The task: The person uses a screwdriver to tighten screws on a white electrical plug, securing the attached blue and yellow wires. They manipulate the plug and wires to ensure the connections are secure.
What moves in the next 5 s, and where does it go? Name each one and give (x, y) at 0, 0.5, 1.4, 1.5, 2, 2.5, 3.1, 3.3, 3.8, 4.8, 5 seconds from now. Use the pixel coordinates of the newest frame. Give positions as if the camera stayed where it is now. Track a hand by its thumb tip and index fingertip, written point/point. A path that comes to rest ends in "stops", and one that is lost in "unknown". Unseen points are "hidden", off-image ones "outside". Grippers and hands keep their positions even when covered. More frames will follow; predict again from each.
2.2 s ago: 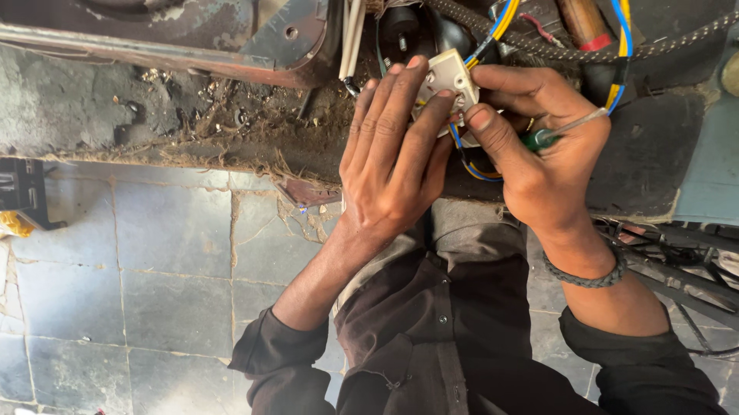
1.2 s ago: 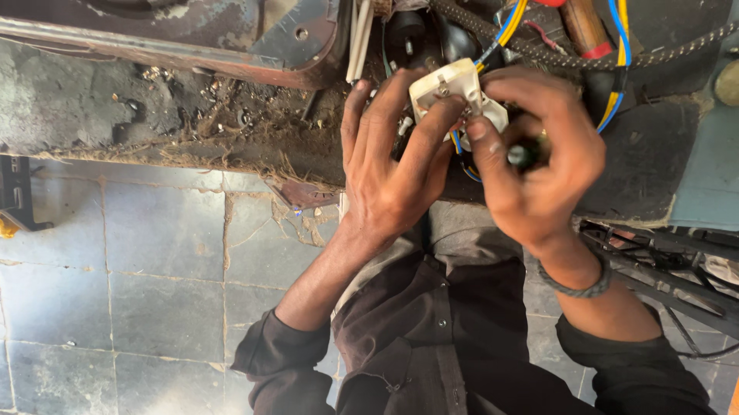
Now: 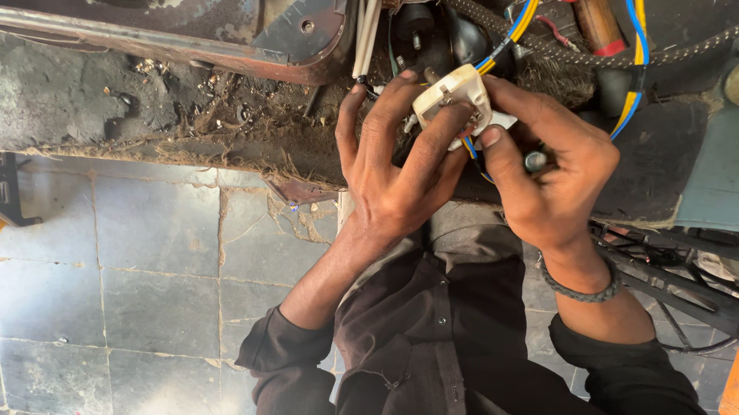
white electrical plug with blue and yellow wires: (454, 97) (467, 81) (471, 82) (471, 82) (474, 85) (477, 77) (475, 82) (476, 84) (478, 91) (553, 153) (545, 160)
green-handled screwdriver: (535, 161) (553, 154) (561, 139) (562, 137) (562, 142) (565, 143) (555, 146) (554, 148) (557, 149) (663, 104) (686, 166)
left hand: (456, 132)/(456, 105) (467, 135)/(462, 96) (465, 116)/(464, 95) (465, 118)/(467, 91) (461, 119)/(469, 91) (479, 113)/(479, 81) (474, 110)/(467, 87) (474, 105)/(468, 88) (472, 119)/(473, 83) (545, 130)/(557, 59) (544, 121)/(562, 43)
right hand: (485, 124)/(495, 78) (491, 118)/(503, 87) (499, 113)/(503, 83) (498, 115)/(502, 86) (501, 117)/(504, 89) (501, 108)/(512, 81) (497, 112)/(507, 85) (495, 116)/(507, 87) (499, 118)/(506, 90) (601, 101)/(619, 65) (634, 94)/(664, 65)

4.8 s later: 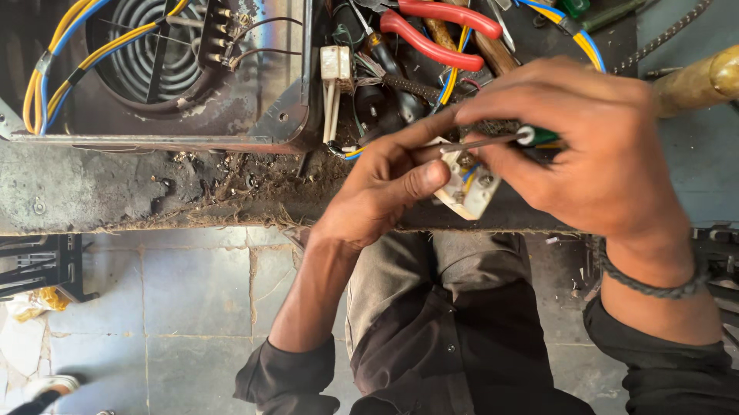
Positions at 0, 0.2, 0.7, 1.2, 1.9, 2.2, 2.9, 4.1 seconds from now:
white electrical plug with blue and yellow wires: (465, 182) (463, 189) (480, 178) (439, 152) (423, 150) stops
green-handled screwdriver: (522, 136) (551, 178) (527, 129) (524, 216) (503, 221) (485, 195) (498, 207) (462, 190)
left hand: (447, 166)/(466, 113) (455, 159)/(466, 101) (456, 115)/(508, 152) (407, 100)/(473, 115) (380, 108)/(449, 113) (374, 111)/(444, 114) (377, 111)/(443, 109) (392, 123)/(444, 110)
right hand: (483, 140)/(481, 115) (500, 132)/(510, 111) (488, 81)/(496, 81) (478, 153)/(483, 137) (454, 175)/(471, 155) (465, 194)/(464, 164) (457, 148)/(452, 122) (437, 159)/(446, 149)

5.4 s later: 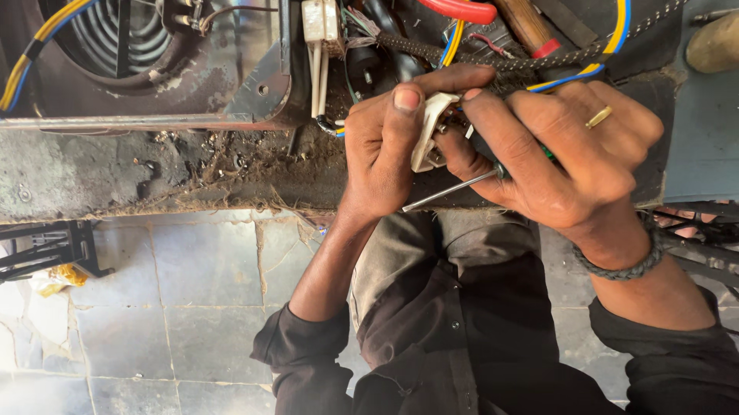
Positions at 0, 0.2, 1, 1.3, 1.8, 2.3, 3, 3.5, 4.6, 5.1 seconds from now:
white electrical plug with blue and yellow wires: (433, 130) (431, 129) (418, 125) (411, 124) (413, 121) (408, 118) (407, 111) stops
green-handled screwdriver: (497, 172) (499, 172) (451, 155) (445, 153) (439, 153) (446, 152) (442, 145) stops
left hand: (404, 89)/(467, 87) (394, 85)/(464, 90) (361, 80)/(443, 93) (352, 80)/(436, 86) (356, 79)/(443, 87) (348, 77)/(435, 83) (347, 73)/(435, 80) (347, 70)/(435, 75) stops
right hand: (448, 134)/(479, 95) (452, 124)/(482, 90) (462, 178)/(463, 149) (450, 173)/(455, 151) (441, 171)/(449, 146) (451, 168)/(457, 143) (450, 160)/(455, 136) (446, 159)/(454, 133) (449, 154)/(451, 130) (448, 153)/(451, 128)

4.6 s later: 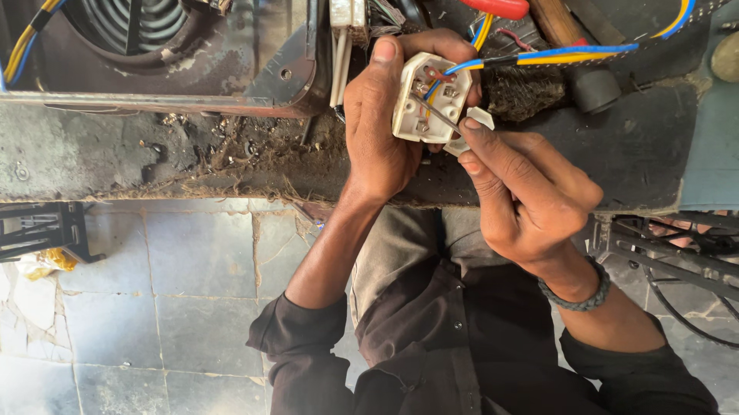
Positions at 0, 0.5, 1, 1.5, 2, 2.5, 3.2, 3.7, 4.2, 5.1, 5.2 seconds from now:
white electrical plug with blue and yellow wires: (431, 99) (431, 98) (431, 94) (431, 100) (431, 96) (431, 90) (438, 90) (435, 91) (434, 89) stops
left hand: (374, 49)/(460, 65) (373, 48)/(458, 65) (370, 54)/(452, 58) (371, 55)/(453, 63) (370, 47)/(456, 62) (370, 46)/(453, 54) (375, 47)/(459, 53) (373, 44)/(458, 51) (373, 42)/(458, 53) (368, 42)/(453, 47) (369, 42)/(455, 47)
right hand: (470, 149)/(476, 123) (470, 147)/(475, 121) (460, 151)/(469, 122) (473, 155)/(479, 129) (471, 150)/(481, 122) (469, 145)/(477, 116) (462, 142)/(474, 112) (476, 144)/(484, 118) (475, 141)/(482, 115) (478, 138)/(486, 111) (483, 140)/(491, 114)

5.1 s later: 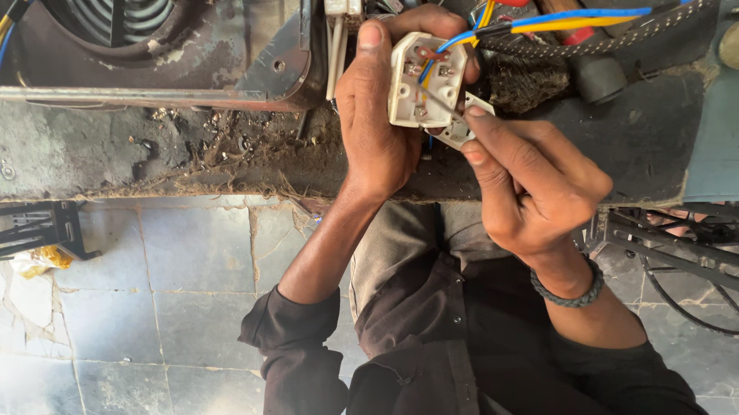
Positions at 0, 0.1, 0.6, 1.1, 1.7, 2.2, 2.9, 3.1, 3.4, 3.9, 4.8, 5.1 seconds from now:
white electrical plug with blue and yellow wires: (426, 81) (427, 82) (428, 75) (430, 79) (435, 87) (439, 86) stops
green-handled screwdriver: (466, 124) (468, 122) (469, 119) (550, 142) (607, 127) (568, 110) (563, 115) (560, 115) (556, 118) (547, 107) (553, 107) (559, 137)
left hand: (359, 39)/(446, 43) (360, 39)/(448, 44) (362, 37)/(450, 41) (366, 30)/(455, 39) (382, 33)/(467, 53) (385, 33)/(470, 48) (385, 30)/(470, 49) (386, 30)/(472, 45) (390, 30)/(475, 49) (392, 35)/(472, 46) stops
right hand: (472, 136)/(480, 109) (477, 137)/(485, 111) (471, 131)/(482, 105) (531, 142)/(544, 109) (617, 150)/(705, 125) (579, 130)/(674, 107) (594, 127)/(707, 103) (594, 130)/(710, 107) (580, 122)/outside (557, 138)/outside (540, 133)/outside (536, 137)/outside

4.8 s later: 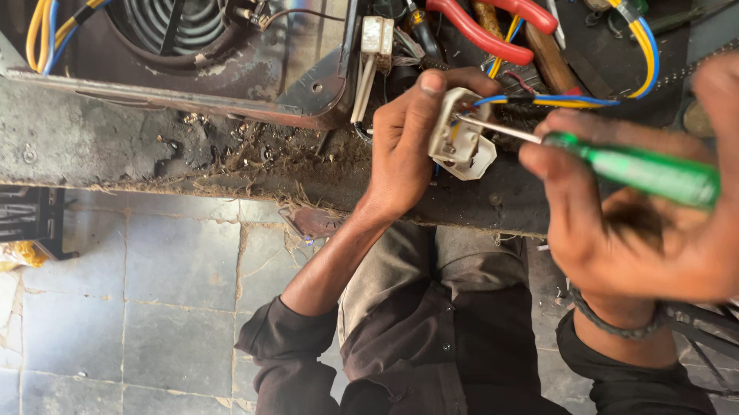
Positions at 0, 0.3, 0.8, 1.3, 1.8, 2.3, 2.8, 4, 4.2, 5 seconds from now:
white electrical plug with blue and yellow wires: (457, 126) (459, 124) (457, 124) (458, 128) (463, 142) (475, 141) (475, 146) (479, 145) (483, 142) (489, 143)
green-handled screwdriver: (554, 142) (559, 164) (546, 159) (562, 172) (568, 182) (575, 187) (560, 171) (524, 162) (529, 159) (533, 166)
left hand: (428, 83)/(485, 96) (426, 82)/(485, 95) (423, 79)/(483, 94) (433, 80)/(488, 94) (450, 95)/(492, 116) (459, 98)/(496, 108) (460, 103)/(497, 106) (469, 104)/(498, 113) (477, 105)/(500, 112) (480, 109)/(504, 119)
right hand: (540, 163)/(707, 91) (537, 166)/(706, 97) (529, 166)/(687, 104) (551, 193)/(592, 176) (603, 183)/(568, 155) (550, 201)/(575, 160) (551, 196)/(558, 170) (577, 187)/(543, 155) (571, 185)/(550, 157) (575, 188)/(554, 154)

